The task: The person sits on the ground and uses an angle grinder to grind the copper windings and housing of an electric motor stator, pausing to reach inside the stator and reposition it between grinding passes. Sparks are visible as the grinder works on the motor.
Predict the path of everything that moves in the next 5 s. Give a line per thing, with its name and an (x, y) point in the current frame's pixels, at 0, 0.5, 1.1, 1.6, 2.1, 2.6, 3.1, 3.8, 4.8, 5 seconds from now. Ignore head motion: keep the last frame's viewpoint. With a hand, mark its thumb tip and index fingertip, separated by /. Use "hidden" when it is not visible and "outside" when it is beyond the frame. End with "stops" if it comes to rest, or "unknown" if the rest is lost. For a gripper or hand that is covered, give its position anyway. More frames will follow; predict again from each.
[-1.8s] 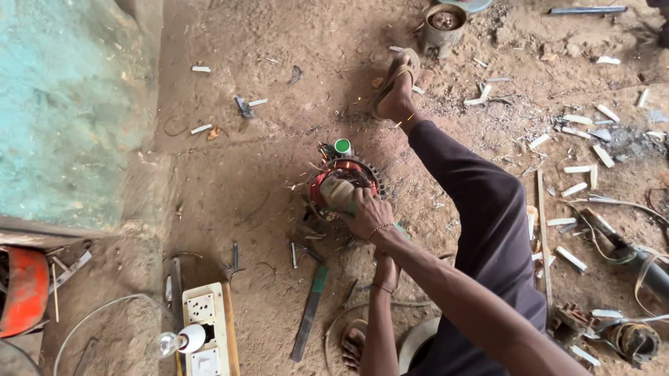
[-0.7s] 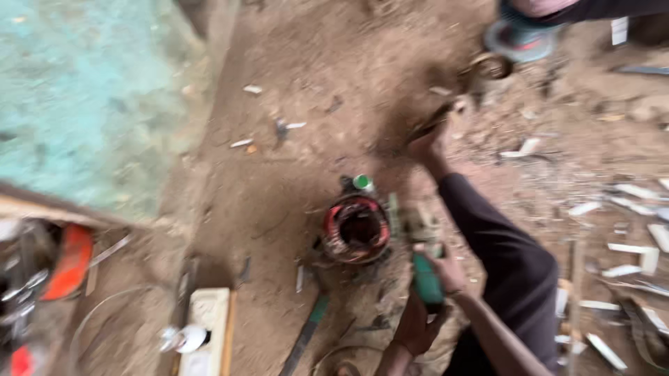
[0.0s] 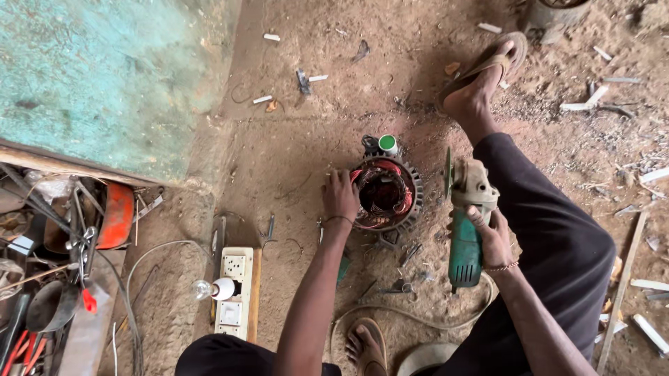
green angle grinder: (467, 222) (466, 226) (464, 236) (448, 238) (472, 214) (482, 219) (463, 224) (463, 230) (446, 240) (432, 235)
motor stator with copper windings: (384, 193) (383, 194) (386, 198) (381, 198) (381, 193) (394, 203) (388, 201) (384, 204) (378, 204) (378, 204)
left hand: (356, 185)/(346, 173) (352, 187)/(344, 177) (368, 179)/(363, 168) (374, 192)/(370, 179) (408, 238)/(411, 225) (425, 225)/(426, 219) (369, 201)/(337, 171) (358, 201)/(342, 177) (358, 208)/(331, 187) (377, 262)/(364, 252)
right hand: (472, 210)/(465, 202) (470, 212)/(464, 208) (468, 214)/(465, 208) (450, 222)/(454, 215) (480, 201)/(471, 201) (497, 206)/(480, 211) (471, 210)/(465, 209) (467, 213)/(459, 211) (436, 233)/(449, 214) (412, 236)/(436, 220)

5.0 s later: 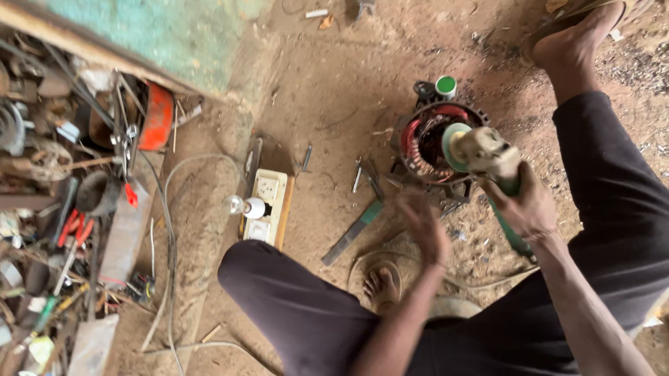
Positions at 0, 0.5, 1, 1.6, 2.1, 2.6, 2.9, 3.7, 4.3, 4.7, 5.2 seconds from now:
green angle grinder: (502, 186) (472, 178) (472, 175) (469, 174) (463, 171) stops
left hand: (434, 202)/(420, 191) (514, 234)/(484, 189) (516, 229)/(487, 188) (529, 210)/(525, 198) (523, 213)/(517, 211) (512, 224)/(507, 204) (511, 227)/(503, 197) (510, 232)/(495, 194) (505, 229)/(498, 195) stops
right hand: (481, 182)/(508, 172) (444, 175)/(480, 156) (441, 174)/(475, 154) (435, 173)/(468, 149) (428, 170)/(461, 150) (431, 172)/(467, 152) (429, 172)/(469, 151) (426, 171)/(471, 145) stops

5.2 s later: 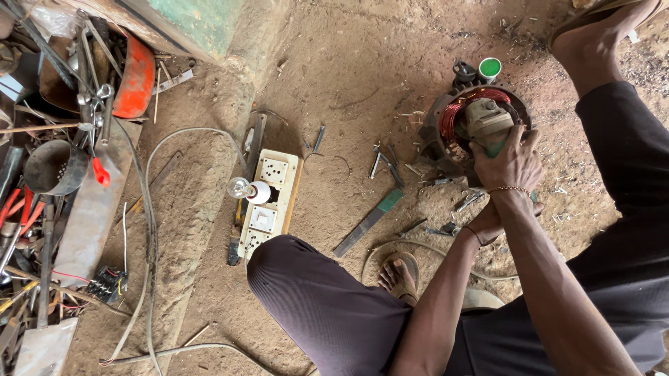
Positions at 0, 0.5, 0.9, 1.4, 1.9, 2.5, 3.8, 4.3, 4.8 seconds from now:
green angle grinder: (503, 153) (503, 152) (504, 151) (499, 152) (492, 158) (538, 165) (560, 199) (568, 206) (575, 213)
left hand: (544, 214)/(527, 181) (542, 215)/(524, 177) (537, 210)/(524, 174) (525, 208)/(516, 182) (516, 204)/(502, 187) (578, 199)/(583, 198) (514, 240)/(512, 198) (341, 211)/(340, 191) (353, 205)/(353, 189)
right hand: (469, 149)/(518, 125) (469, 146)/(520, 123) (471, 145)/(522, 124) (468, 144)/(521, 126) (463, 143)/(507, 124) (494, 162)/(532, 136) (549, 161)/(560, 152) unknown

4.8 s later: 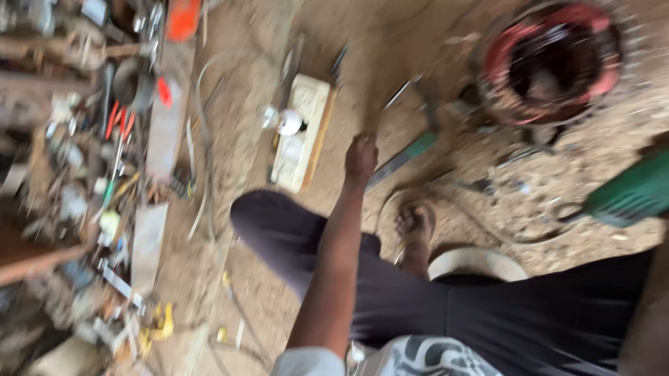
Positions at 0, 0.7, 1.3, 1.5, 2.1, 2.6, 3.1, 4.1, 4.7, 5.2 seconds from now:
green angle grinder: (638, 191) outside (668, 137) outside outside outside outside outside (658, 198) (665, 186)
left hand: (376, 143)/(377, 126) (609, 236)/(607, 162) (618, 232)/(597, 182) (631, 233)/(603, 180) (628, 252)/(601, 180) (619, 248)/(600, 176) (618, 242)/(599, 182) (626, 257)/(613, 164) (441, 199)/(437, 195) (438, 199)/(436, 199)
right hand: outside/(665, 137) outside outside outside outside outside outside/(668, 130) outside outside/(666, 165) outside/(666, 167)

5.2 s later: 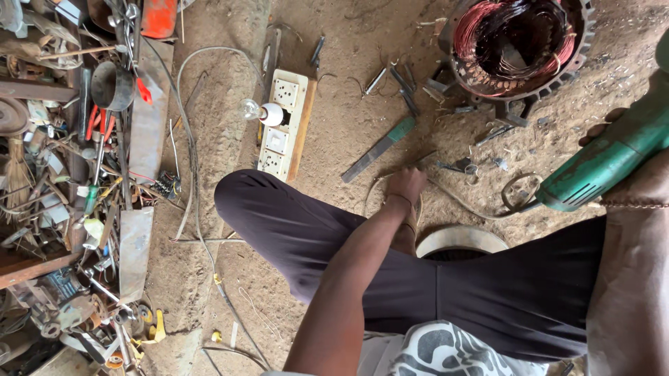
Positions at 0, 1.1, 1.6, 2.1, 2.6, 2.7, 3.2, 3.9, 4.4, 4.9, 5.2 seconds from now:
green angle grinder: (625, 144) (648, 123) (650, 126) (645, 124) (649, 123) (652, 122) (640, 122) stops
left hand: (419, 181)/(418, 182) (477, 36)/(472, 2) (494, 57)/(495, 58) (514, 56)/(514, 63) (484, 56)/(491, 48) (489, 65)/(496, 63) (497, 61)/(503, 63) (490, 84)/(492, 84) (489, 79)/(496, 77) (480, 64)/(495, 59) (481, 72)/(486, 73)
right hand: outside/(624, 125) outside/(641, 110) outside/(640, 108) outside/(643, 106) outside/(640, 107) outside/(638, 109) outside/(630, 109) outside/(632, 96) outside/(638, 105) outside/(643, 98) outside/(640, 106)

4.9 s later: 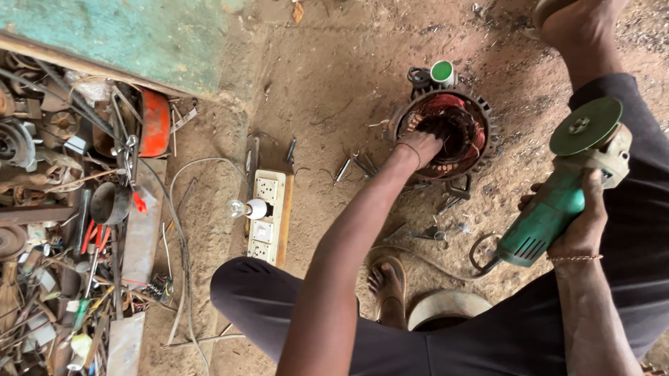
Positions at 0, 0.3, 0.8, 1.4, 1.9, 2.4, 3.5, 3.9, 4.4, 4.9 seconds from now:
green angle grinder: (563, 188) (565, 185) (561, 188) (566, 188) (563, 187) (561, 189) (564, 190) (553, 192) (582, 189) (615, 223)
motor stator with copper windings: (443, 135) (443, 135) (443, 135) (443, 135) (443, 135) (443, 135) (443, 141) (458, 147) (452, 135) (452, 135)
left hand: (430, 147)/(441, 141) (433, 152)/(438, 151) (446, 166)/(444, 144) (427, 171)/(443, 169) (443, 148)/(447, 145) (429, 142)/(428, 142) (445, 85)/(445, 61) (447, 87)/(441, 62) (514, 206)/(513, 198) (538, 173)/(548, 157)
right hand: (598, 174)/(558, 167) (601, 174)/(560, 172) (597, 176)/(554, 171) (601, 175)/(555, 174) (602, 174)/(557, 174) (595, 175)/(554, 169) (592, 178)/(558, 181) (586, 185)/(553, 188) (623, 187)/(577, 181) (650, 213)/(623, 204)

